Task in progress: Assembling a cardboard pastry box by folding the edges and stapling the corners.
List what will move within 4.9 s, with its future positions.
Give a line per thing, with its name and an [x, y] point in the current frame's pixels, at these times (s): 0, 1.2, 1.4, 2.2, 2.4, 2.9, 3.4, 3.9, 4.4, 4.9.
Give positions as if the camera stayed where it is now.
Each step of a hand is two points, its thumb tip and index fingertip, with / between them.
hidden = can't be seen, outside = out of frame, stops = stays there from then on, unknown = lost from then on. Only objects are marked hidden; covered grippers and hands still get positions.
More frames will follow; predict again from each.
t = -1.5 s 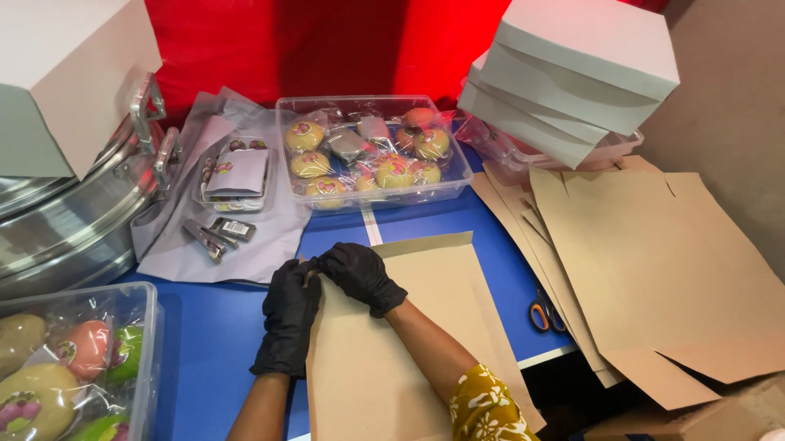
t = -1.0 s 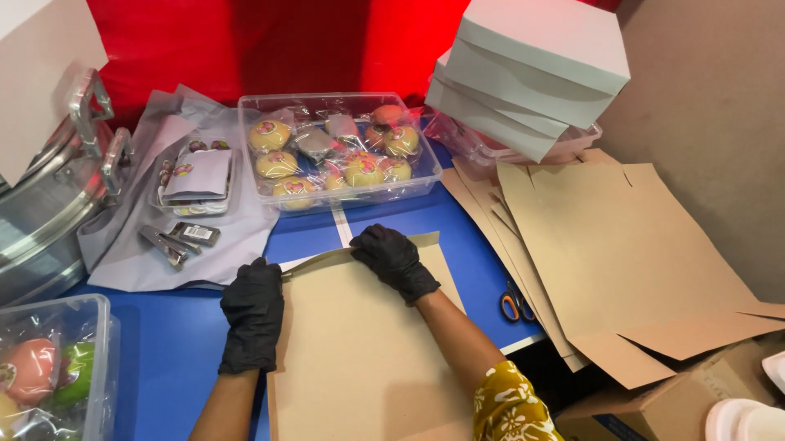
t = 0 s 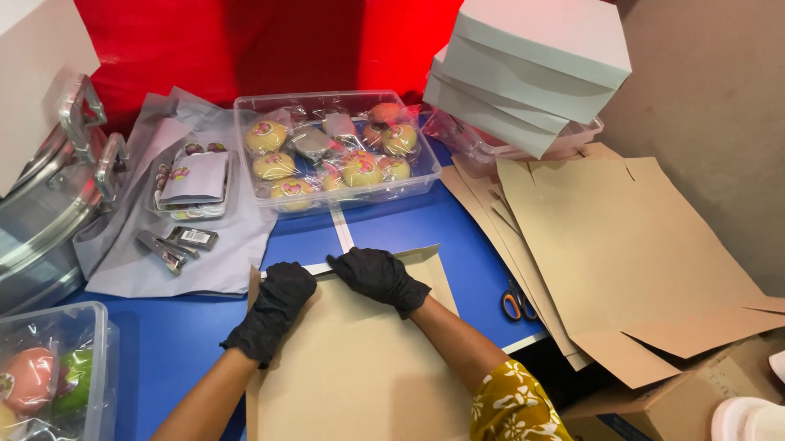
brown cardboard box blank with narrow folded edges: [358, 361] [369, 349] [367, 356] [372, 356] [369, 357] [372, 362] [366, 348] stops
left hand: [298, 279]/[293, 266] [315, 278]/[309, 254] [312, 282]/[306, 256] [329, 293]/[324, 262] [350, 290]/[330, 257] [346, 300]/[329, 263] [273, 268]/[279, 253] [268, 267]/[267, 254] [267, 275]/[262, 263] [269, 276]/[263, 265]
right hand: [340, 270]/[338, 263] [362, 255]/[361, 247] [371, 270]/[364, 257] [354, 273]/[340, 258] [353, 280]/[338, 260] [351, 280]/[341, 266] [345, 265]/[336, 255] [336, 279]/[313, 264] [401, 232]/[392, 210] [408, 233]/[408, 222]

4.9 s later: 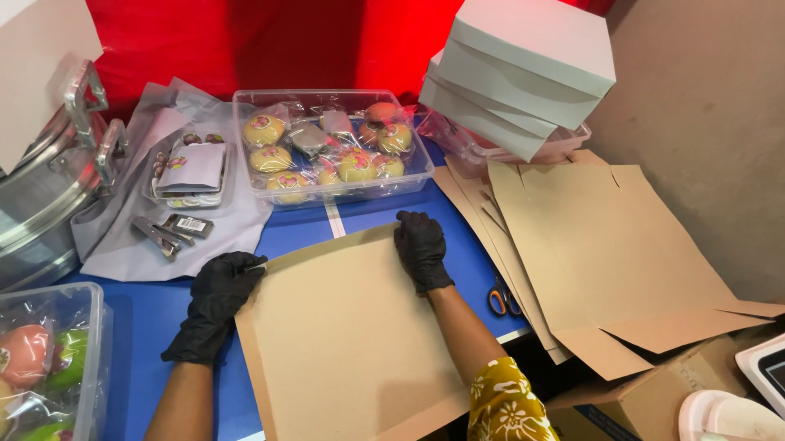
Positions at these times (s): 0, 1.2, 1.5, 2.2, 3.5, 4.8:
brown cardboard box blank with narrow folded edges: [353, 341] [353, 334] [352, 333] [353, 331] [343, 348] [339, 361]
left hand: [262, 269]/[257, 258] [264, 271]/[259, 260] [263, 271]/[259, 260] [262, 268]/[256, 258] [354, 239]/[358, 218] [344, 245]/[342, 225]
right hand: [399, 232]/[399, 221] [407, 223]/[412, 215] [406, 236]/[409, 215] [405, 235]/[413, 212] [373, 243]/[387, 201] [355, 241]/[354, 241]

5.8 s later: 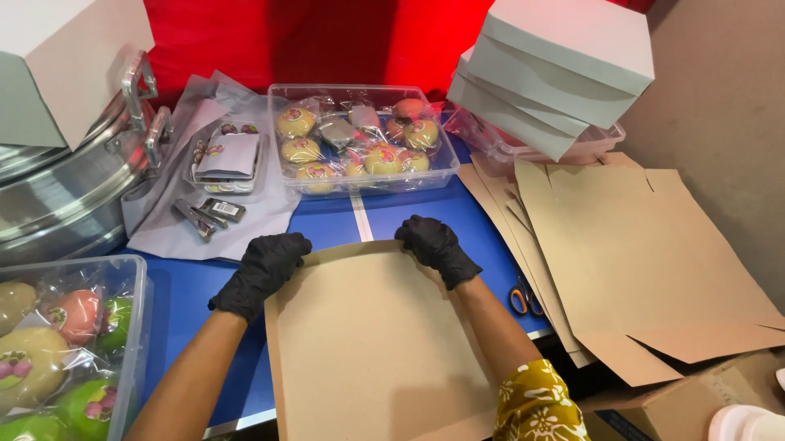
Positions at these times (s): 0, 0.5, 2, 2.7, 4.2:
brown cardboard box blank with narrow folded edges: [378, 345] [379, 355] [386, 328] [385, 334] [379, 332]
left hand: [311, 249]/[308, 247] [307, 277]/[309, 265] [313, 258]/[319, 249] [355, 240]/[334, 231] [378, 265]/[377, 242]
right hand: [403, 247]/[399, 239] [402, 256]/[412, 252] [418, 230]/[428, 235] [414, 246]/[415, 243] [383, 234]/[384, 232]

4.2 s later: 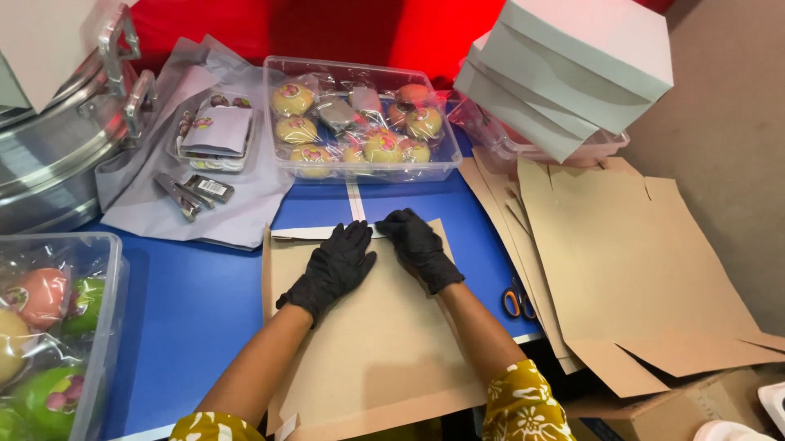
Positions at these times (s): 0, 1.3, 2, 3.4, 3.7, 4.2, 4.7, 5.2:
left hand: [372, 256]/[373, 232] [354, 273]/[315, 231] [349, 272]/[338, 231] [338, 266]/[320, 229] [340, 266]/[329, 230] [340, 273]/[325, 229] [342, 271]/[323, 233] [347, 267]/[345, 233]
right hand: [380, 225]/[381, 222] [365, 259]/[379, 222] [337, 268]/[342, 231] [345, 273]/[354, 228] [336, 266]/[342, 227] [332, 273]/[339, 227] [356, 263]/[393, 221] [346, 266]/[358, 229]

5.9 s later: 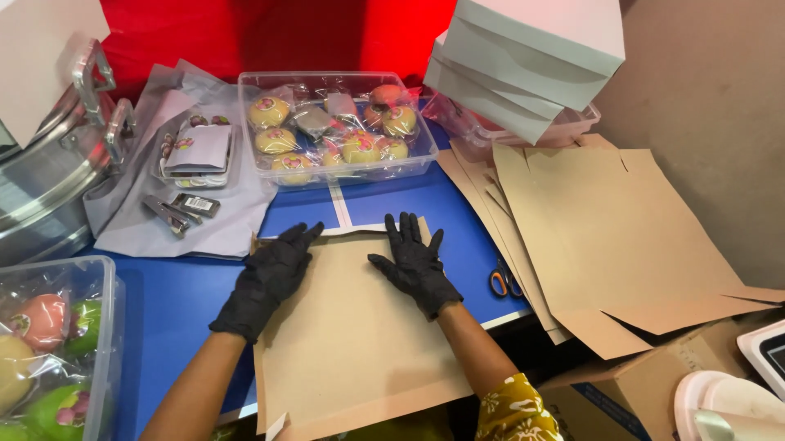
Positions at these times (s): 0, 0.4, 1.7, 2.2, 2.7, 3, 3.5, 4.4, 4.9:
brown cardboard box blank with narrow folded edges: [358, 328] [362, 333] [323, 355] [328, 362] [360, 347] [353, 347] [348, 354] [367, 293] [356, 293]
left hand: [310, 262]/[321, 233] [275, 249]/[276, 234] [269, 233]/[265, 223] [276, 257]/[278, 249] [273, 269]/[285, 250] [262, 267]/[259, 260] [243, 273]/[253, 258] [338, 231]/[314, 218] [336, 239]/[313, 216]
right hand: [370, 257]/[388, 218] [417, 245]/[430, 204] [285, 243]/[278, 229] [328, 269]/[324, 255] [328, 255]/[328, 253] [322, 259]/[314, 248] [297, 283]/[281, 269] [345, 222]/[343, 211] [353, 229]/[346, 218]

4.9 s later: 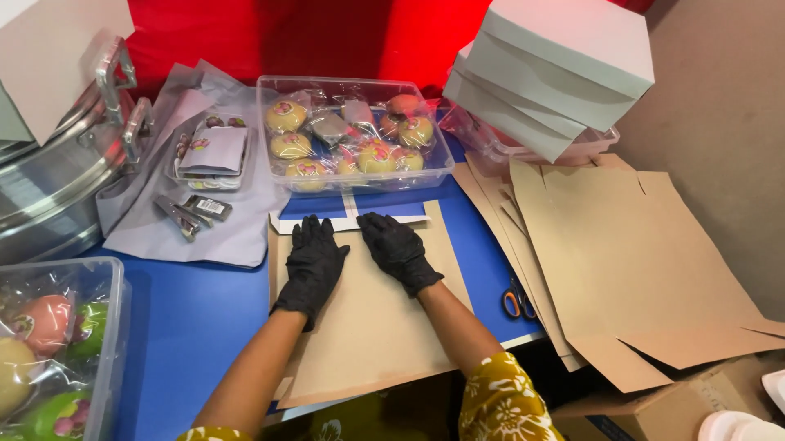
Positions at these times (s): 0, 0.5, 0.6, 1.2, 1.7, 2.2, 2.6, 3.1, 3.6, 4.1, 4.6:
brown cardboard box blank with narrow folded edges: [365, 301] [364, 307] [365, 305] [366, 309] [367, 304] [366, 306] [360, 310] [357, 314] [358, 310] [356, 314] [356, 317]
left hand: [347, 245]/[325, 219] [338, 254]/[326, 223] [341, 253]/[329, 223] [332, 250]/[323, 224] [335, 248]/[324, 222] [335, 248]/[325, 221] [343, 250]/[349, 227] [399, 247]/[402, 221] [406, 254]/[423, 223] [404, 253]/[426, 223] [426, 249]/[425, 225]
right hand: [367, 236]/[360, 224] [384, 242]/[377, 225] [374, 245]/[371, 223] [342, 246]/[337, 225] [345, 247]/[365, 216] [374, 243]/[409, 217] [389, 242]/[407, 214] [402, 239]/[407, 215] [430, 213]/[428, 199] [442, 220]/[434, 214] [438, 216]/[446, 198]

